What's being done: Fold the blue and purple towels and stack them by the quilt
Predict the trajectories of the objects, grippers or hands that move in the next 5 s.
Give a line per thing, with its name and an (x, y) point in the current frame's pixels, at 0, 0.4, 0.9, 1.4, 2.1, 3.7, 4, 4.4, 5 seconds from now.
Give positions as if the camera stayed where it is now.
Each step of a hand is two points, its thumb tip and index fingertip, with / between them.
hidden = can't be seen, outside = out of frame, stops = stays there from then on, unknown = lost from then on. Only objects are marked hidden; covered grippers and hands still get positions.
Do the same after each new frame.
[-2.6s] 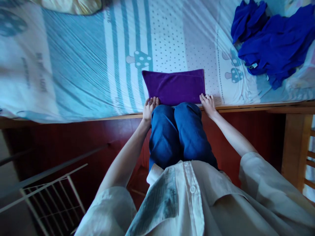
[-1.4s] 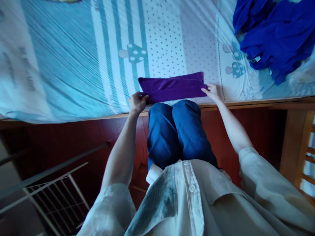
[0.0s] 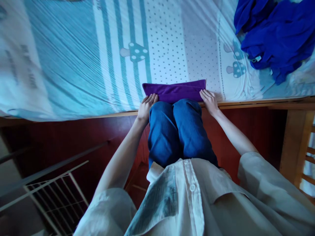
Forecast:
purple towel: (175, 91) (175, 90) (175, 85) (175, 85) (178, 84) outside outside outside outside
left hand: (155, 104)/(159, 95) (152, 99)/(153, 90) (147, 85)/(144, 84) (145, 89)/(142, 84) (142, 109)/(143, 107) outside outside outside (61, 28)/(7, 3)
right hand: (203, 99)/(197, 91) (202, 95)/(200, 87) (200, 81)/(203, 83) (200, 81)/(204, 75) (165, 93)/(162, 78) outside outside outside (62, 12)/outside

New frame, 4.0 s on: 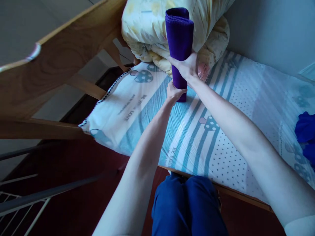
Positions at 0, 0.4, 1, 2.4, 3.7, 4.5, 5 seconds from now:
purple towel: (180, 51) (179, 51) (188, 73) stops
left hand: (186, 90)/(180, 81) (184, 89)/(179, 79) (183, 108)/(169, 93) (218, 184)/(214, 184) unknown
right hand: (164, 56)/(173, 51) (167, 56)/(174, 56) (189, 100)/(199, 81) unknown

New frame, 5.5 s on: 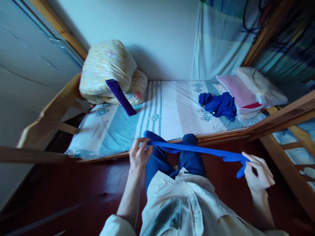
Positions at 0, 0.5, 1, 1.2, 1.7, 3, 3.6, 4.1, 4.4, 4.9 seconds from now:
blue towel: (194, 149) (163, 165) (170, 167) (171, 166) (164, 164) (165, 105) (166, 118) (166, 121) (164, 119) (164, 119)
left hand: (148, 144)/(151, 140) (90, 170)/(95, 168) (105, 184)/(118, 174) (104, 182)/(115, 176) (73, 184)/(83, 180) (115, 115)/(117, 115) (135, 138)/(137, 137) (136, 140)/(138, 140) (156, 129)/(155, 125) (157, 131)/(155, 127)
right hand: (248, 160)/(243, 164) (235, 153)/(230, 152) (236, 151)/(231, 151) (238, 148)/(233, 149) (243, 143)/(238, 143) (205, 110)/(202, 110) (202, 131)/(198, 130) (199, 131)/(197, 131) (183, 124)/(182, 122) (158, 130)/(154, 126)

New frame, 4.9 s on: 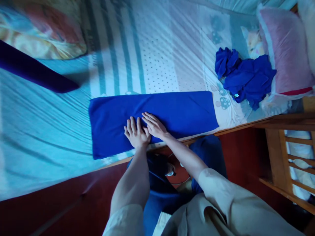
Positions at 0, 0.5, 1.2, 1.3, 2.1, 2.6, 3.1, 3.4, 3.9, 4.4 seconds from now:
left hand: (146, 127)/(139, 117) (146, 128)/(139, 118) (145, 127)/(139, 117) (145, 127)/(139, 117) (142, 127)/(139, 118) (163, 121)/(166, 113) (94, 134)/(102, 126) (158, 123)/(160, 113) (119, 110)/(110, 101) (160, 125)/(154, 116)
right hand: (146, 125)/(138, 117) (187, 115)/(183, 107) (205, 107)/(205, 101) (191, 110)/(193, 102) (163, 123)/(163, 113) stops

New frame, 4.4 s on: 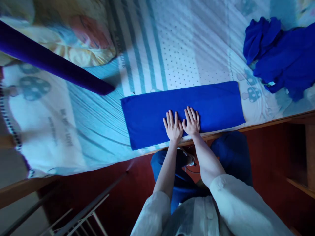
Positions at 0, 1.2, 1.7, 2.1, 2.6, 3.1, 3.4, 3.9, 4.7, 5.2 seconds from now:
blue towel: (184, 113) (184, 113) (184, 113) (184, 113) (184, 113) (171, 122) (172, 120) (195, 142) hidden hidden
right hand: (184, 120)/(184, 108) (224, 91)/(229, 80) (226, 88)/(232, 79) (198, 100)/(194, 91) (179, 88)/(181, 84) unknown

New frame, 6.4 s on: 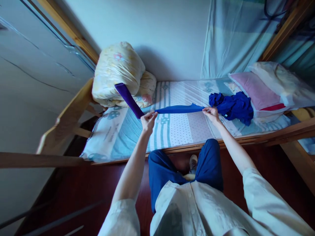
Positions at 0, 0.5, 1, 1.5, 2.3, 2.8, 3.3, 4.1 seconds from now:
blue towel: (179, 109) (184, 127) (184, 129) (185, 130) (184, 132) (183, 133) (183, 133) (182, 130)
right hand: (201, 110)/(201, 109) (198, 142)/(196, 140) (200, 139)/(199, 138) (195, 128)/(195, 127) (193, 118)/(193, 117) (193, 116)/(193, 115) (193, 112)/(194, 112) unknown

